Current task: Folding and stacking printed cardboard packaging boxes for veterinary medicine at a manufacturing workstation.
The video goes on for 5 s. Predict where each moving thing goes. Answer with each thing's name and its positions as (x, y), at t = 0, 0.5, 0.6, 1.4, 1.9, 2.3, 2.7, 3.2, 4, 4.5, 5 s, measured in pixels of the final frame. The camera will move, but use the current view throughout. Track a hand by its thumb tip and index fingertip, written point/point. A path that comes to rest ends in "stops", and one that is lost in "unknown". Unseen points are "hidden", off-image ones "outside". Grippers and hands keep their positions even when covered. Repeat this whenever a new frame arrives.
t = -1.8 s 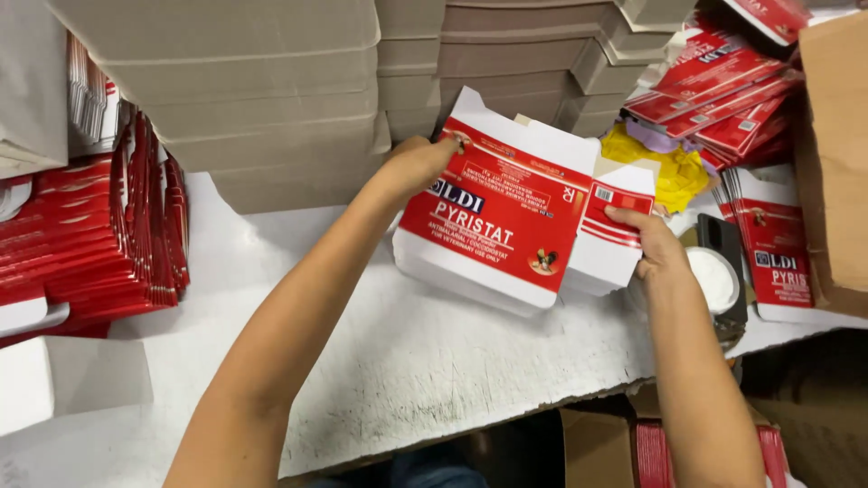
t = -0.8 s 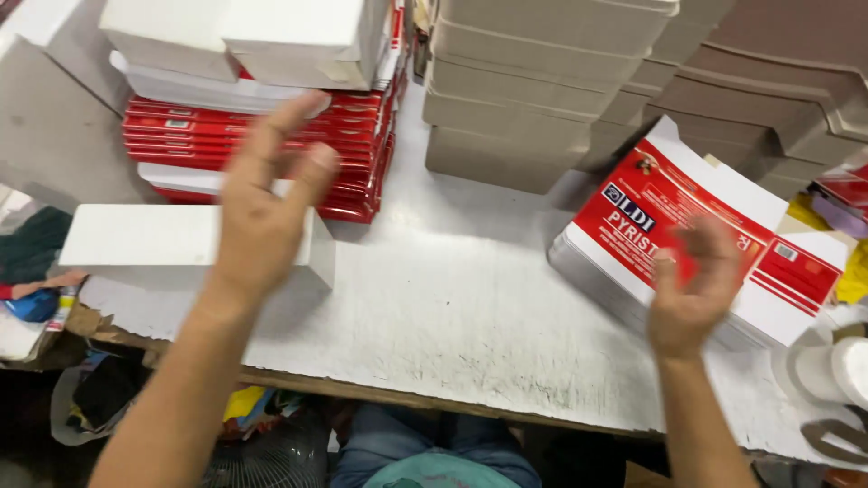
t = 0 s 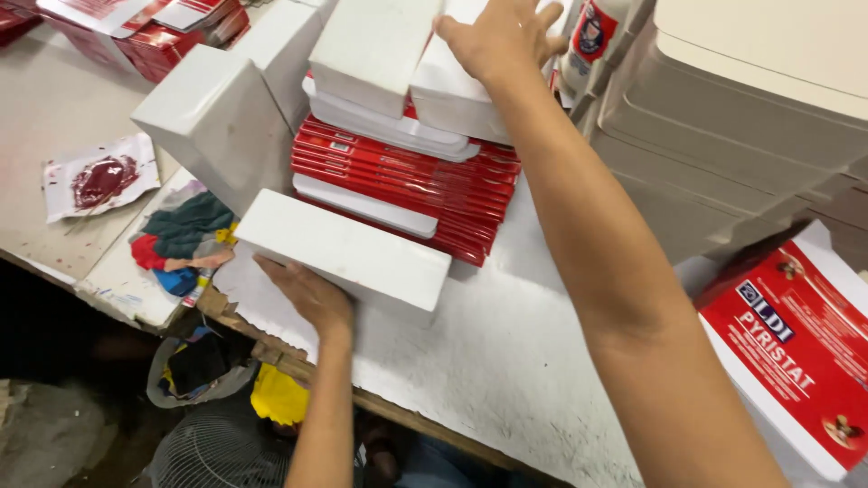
white rectangular block: (472, 75) (493, 69) (502, 70) (509, 168) (567, 414) (563, 403) (409, 389) (272, 290) (344, 343) stops
white rectangular block: (373, 47) (373, 47) (373, 47) (373, 47) (373, 47) (373, 47) (373, 47) (373, 47) (386, 42) (366, 72) (305, 264)
left hand: (290, 264)/(256, 259) (290, 265)/(257, 260) (290, 266)/(257, 261) (282, 266)/(242, 264) (543, 441)/(498, 366) (498, 355)/(475, 306) (307, 373)/(314, 338) (242, 319)/(215, 308) (419, 44)/outside (390, 91)/(357, 66) (287, 316)/(333, 211)
right hand: (432, 35)/outside (436, 40)/outside (434, 44)/outside (501, 175)/(567, 77) (587, 412)/(576, 331) outside/(622, 393) (484, 473)/(470, 375) (346, 320)/(327, 267) (497, 285)/(502, 261) stops

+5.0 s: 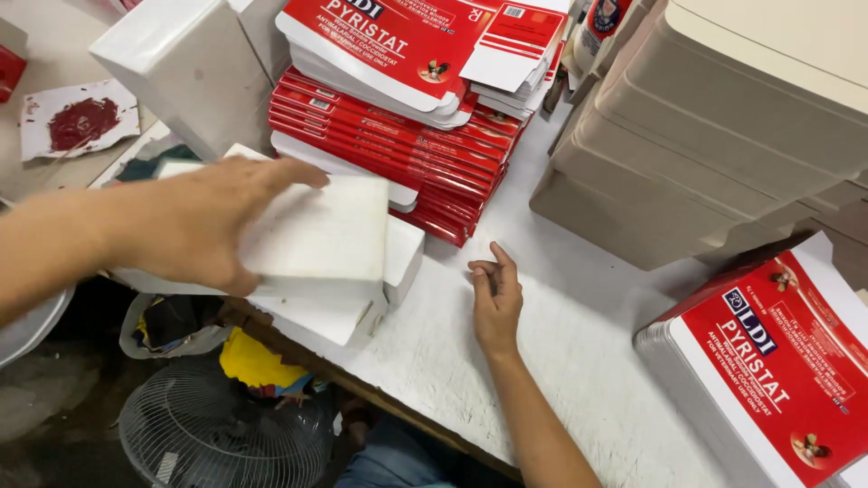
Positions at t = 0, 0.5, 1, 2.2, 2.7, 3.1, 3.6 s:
white rectangular block: (278, 233) (262, 248) stops
stack of flat red and white carton blanks: (414, 41) (414, 41) (423, 32) (443, 24) (755, 376) (673, 426) (682, 416)
left hand: (245, 287)/(306, 181) (389, 75)/(375, 19) (382, 51)/(352, 11) outside (607, 294)/(597, 248) (519, 440)/(517, 294) (511, 416)/(519, 366)
right hand: (479, 271)/(490, 246) (540, 146)/(557, 119) (564, 27)/(556, 43) (583, 48)/outside outside outside outside

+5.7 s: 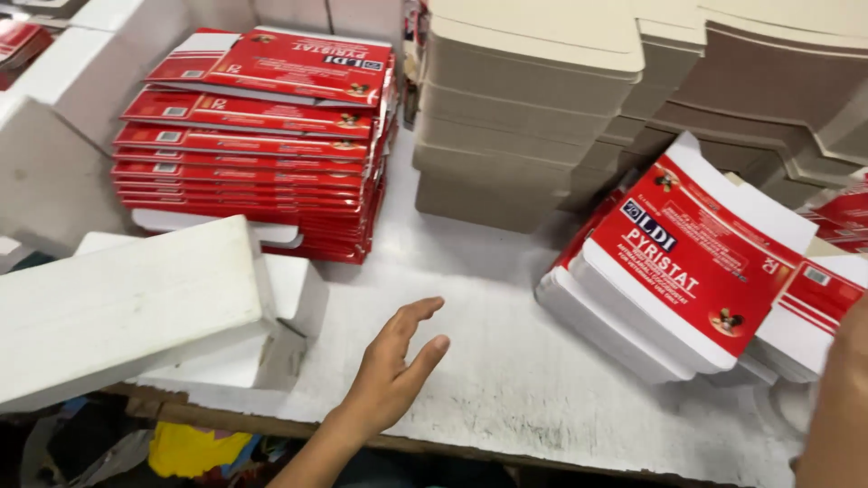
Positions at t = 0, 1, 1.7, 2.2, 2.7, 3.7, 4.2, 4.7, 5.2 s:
bundle of folded red cartons: (269, 88) (284, 87) (287, 133) (274, 108) (235, 91) (482, 326) (563, 280) (485, 360) (533, 379)
left hand: (445, 338)/(440, 300) (384, 333)/(384, 316) (386, 341)/(386, 322) (387, 341)/(385, 322) (378, 335)/(377, 318) (423, 337)/(410, 285) (470, 335)/(449, 289) (436, 370)/(454, 327) (408, 411)/(381, 308)

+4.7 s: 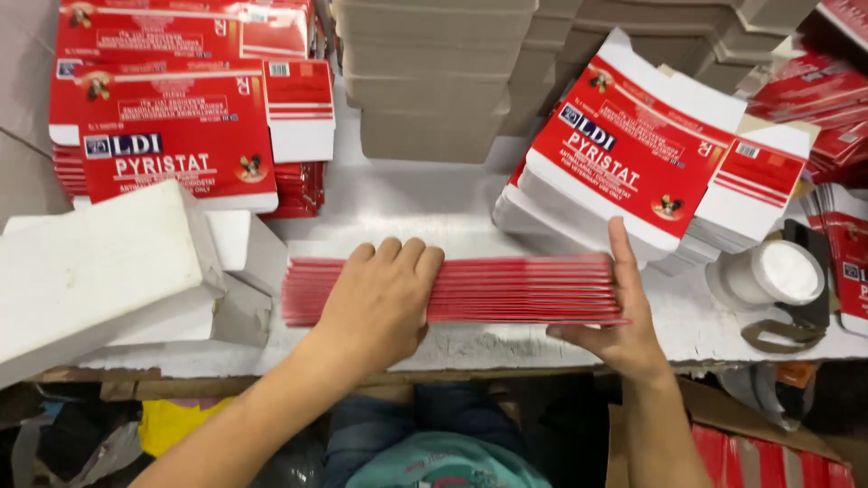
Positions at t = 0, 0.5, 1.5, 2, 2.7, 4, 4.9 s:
bundle of folded red cartons: (454, 290) (507, 299) (494, 314) (492, 311) (486, 296) (486, 286) (473, 250)
left hand: (413, 313)/(423, 268) (392, 356)/(349, 264) (403, 377)/(332, 277) (404, 376)/(330, 289) (403, 374)/(326, 297) (402, 390)/(320, 323) (396, 239)/(385, 220)
right hand: (569, 371)/(613, 227) (599, 345)/(659, 254) (586, 373)/(643, 266) (585, 367)/(648, 277) (580, 362)/(652, 279) (569, 368)/(653, 284) (553, 267)/(588, 231)

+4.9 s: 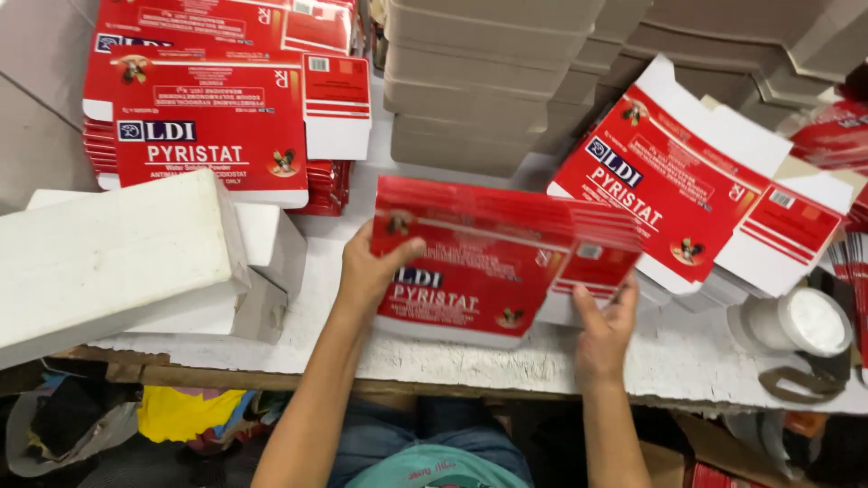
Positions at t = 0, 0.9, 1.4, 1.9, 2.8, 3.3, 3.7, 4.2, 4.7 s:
bundle of folded red cartons: (495, 264) (492, 316) (515, 332) (487, 331) (430, 277) (441, 292) (442, 266) (416, 295) (433, 290)
left hand: (420, 245)/(410, 224) (381, 397)/(330, 259) (414, 361)/(430, 316) (411, 365)/(415, 323) (411, 297)/(394, 288) (423, 309)/(405, 301) (426, 275)/(407, 270) (392, 321)/(377, 297) (400, 337)/(378, 311)
right hand: (575, 291)/(614, 257) (568, 318)/(578, 292) (571, 332)/(581, 295) (557, 327)/(588, 276) (521, 324)/(536, 291) (537, 328)/(538, 303) (518, 329)/(526, 303) (488, 335)/(506, 298) (501, 336)/(491, 317)

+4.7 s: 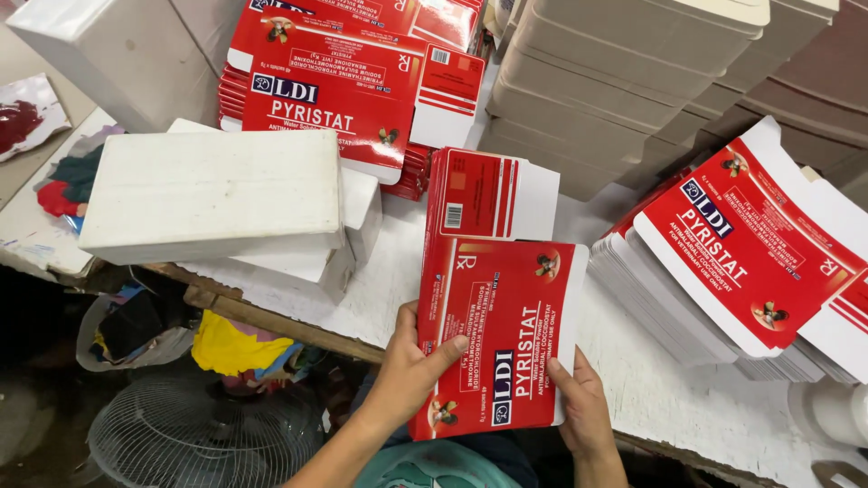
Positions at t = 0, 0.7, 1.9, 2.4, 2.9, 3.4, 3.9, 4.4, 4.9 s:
bundle of folded red cartons: (495, 298) (527, 155) (486, 329) (462, 297) (494, 296) (522, 324) (478, 302) (473, 270) (486, 254)
left hand: (462, 338)/(441, 307) (452, 196)/(444, 168) (456, 330)/(446, 318) (436, 297)/(423, 286) (462, 299)/(449, 289) (527, 351)/(510, 337) (511, 340)/(494, 324) (511, 296)/(501, 288) (455, 329)/(459, 263)
right hand: (552, 360)/(542, 338) (578, 351)/(563, 328) (556, 324)/(568, 291) (561, 356)/(574, 328) (586, 360)/(598, 336) (607, 357)/(641, 335) (575, 303)/(587, 270) (572, 292)/(573, 264) (530, 187)/(539, 144)

